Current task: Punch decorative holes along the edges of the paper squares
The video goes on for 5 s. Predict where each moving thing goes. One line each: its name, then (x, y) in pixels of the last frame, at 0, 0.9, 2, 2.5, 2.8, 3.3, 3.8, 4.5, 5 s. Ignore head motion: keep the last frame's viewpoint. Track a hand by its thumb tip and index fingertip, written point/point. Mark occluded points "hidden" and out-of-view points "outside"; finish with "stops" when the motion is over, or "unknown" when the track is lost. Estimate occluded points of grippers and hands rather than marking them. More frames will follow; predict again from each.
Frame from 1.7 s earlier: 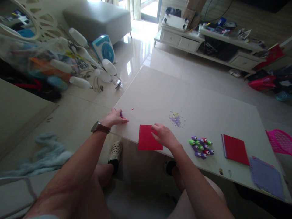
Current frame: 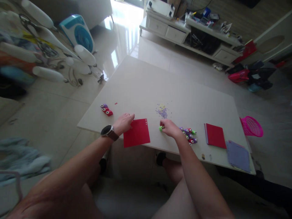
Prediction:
green craft punch: (162, 128) (152, 126) stops
left hand: (130, 126)/(133, 121) (132, 123)/(136, 124) (133, 122)/(137, 122) (134, 122)/(139, 120) (140, 128)/(141, 126) (144, 127)/(142, 126) (151, 126)/(143, 123) (150, 127)/(142, 123) (144, 130)/(142, 125)
right hand: (165, 129)/(160, 128) (154, 127)/(153, 127) (153, 127)/(152, 127) (152, 129)/(150, 129) (151, 129)/(149, 128) (149, 127)/(152, 127) (148, 129)/(154, 127) (149, 129)/(153, 128) (151, 130)/(149, 126)

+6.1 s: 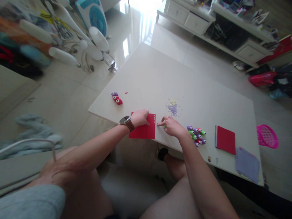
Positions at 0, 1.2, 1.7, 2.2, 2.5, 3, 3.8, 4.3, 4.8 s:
green craft punch: hidden (167, 124) (166, 123) (157, 116) (149, 112) hidden hidden (120, 107) (125, 98)
red craft punch: (119, 102) (119, 102) (119, 102) (119, 102) (119, 102) hidden hidden hidden (122, 95)
left hand: (148, 123)/(147, 118) (149, 124)/(147, 118) (149, 123)/(148, 118) (157, 119)/(160, 116) (148, 114)/(150, 114) (120, 103)/(121, 103) (131, 99)/(129, 95) (129, 98)/(126, 85) (126, 101)/(123, 99)
right hand: (166, 127)/(157, 125) (173, 117)/(173, 118) (168, 125)/(166, 122) (159, 119)/(158, 117) (157, 118)/(154, 115) (151, 118)/(149, 118) (152, 120)/(149, 121) (154, 119)/(151, 120) (150, 120)/(147, 120)

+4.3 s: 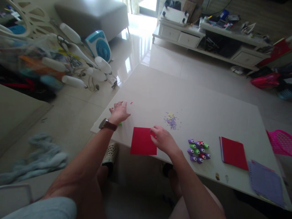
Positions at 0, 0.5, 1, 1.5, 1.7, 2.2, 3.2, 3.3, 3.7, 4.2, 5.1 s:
green craft punch: (120, 124) (125, 115) (128, 110) stops
purple craft punch: (191, 142) (191, 142) (191, 142) (186, 140) (184, 140) (181, 139) (162, 140) stops
left hand: (129, 114)/(126, 103) (126, 117)/(123, 115) (125, 116)/(123, 110) unknown
right hand: (153, 135)/(150, 136) (149, 136)/(147, 136) (150, 136)/(148, 136) (174, 134)/(173, 131) (186, 138)/(183, 136) (183, 139)/(178, 136) (165, 140)/(162, 140) stops

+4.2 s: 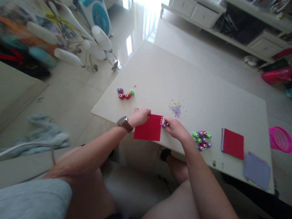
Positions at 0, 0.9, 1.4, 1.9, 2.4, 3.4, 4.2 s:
left hand: (147, 116)/(148, 118) (147, 116)/(149, 117) (147, 116)/(150, 116) (152, 124)/(154, 120) (152, 124)/(154, 120) (165, 122)/(155, 118) (153, 119)/(153, 118)
right hand: (167, 126)/(164, 127) (167, 126)/(164, 127) (167, 127)/(161, 127) (166, 126)/(160, 126) (164, 126)/(160, 125) (161, 125)/(165, 125) (167, 125)/(164, 124)

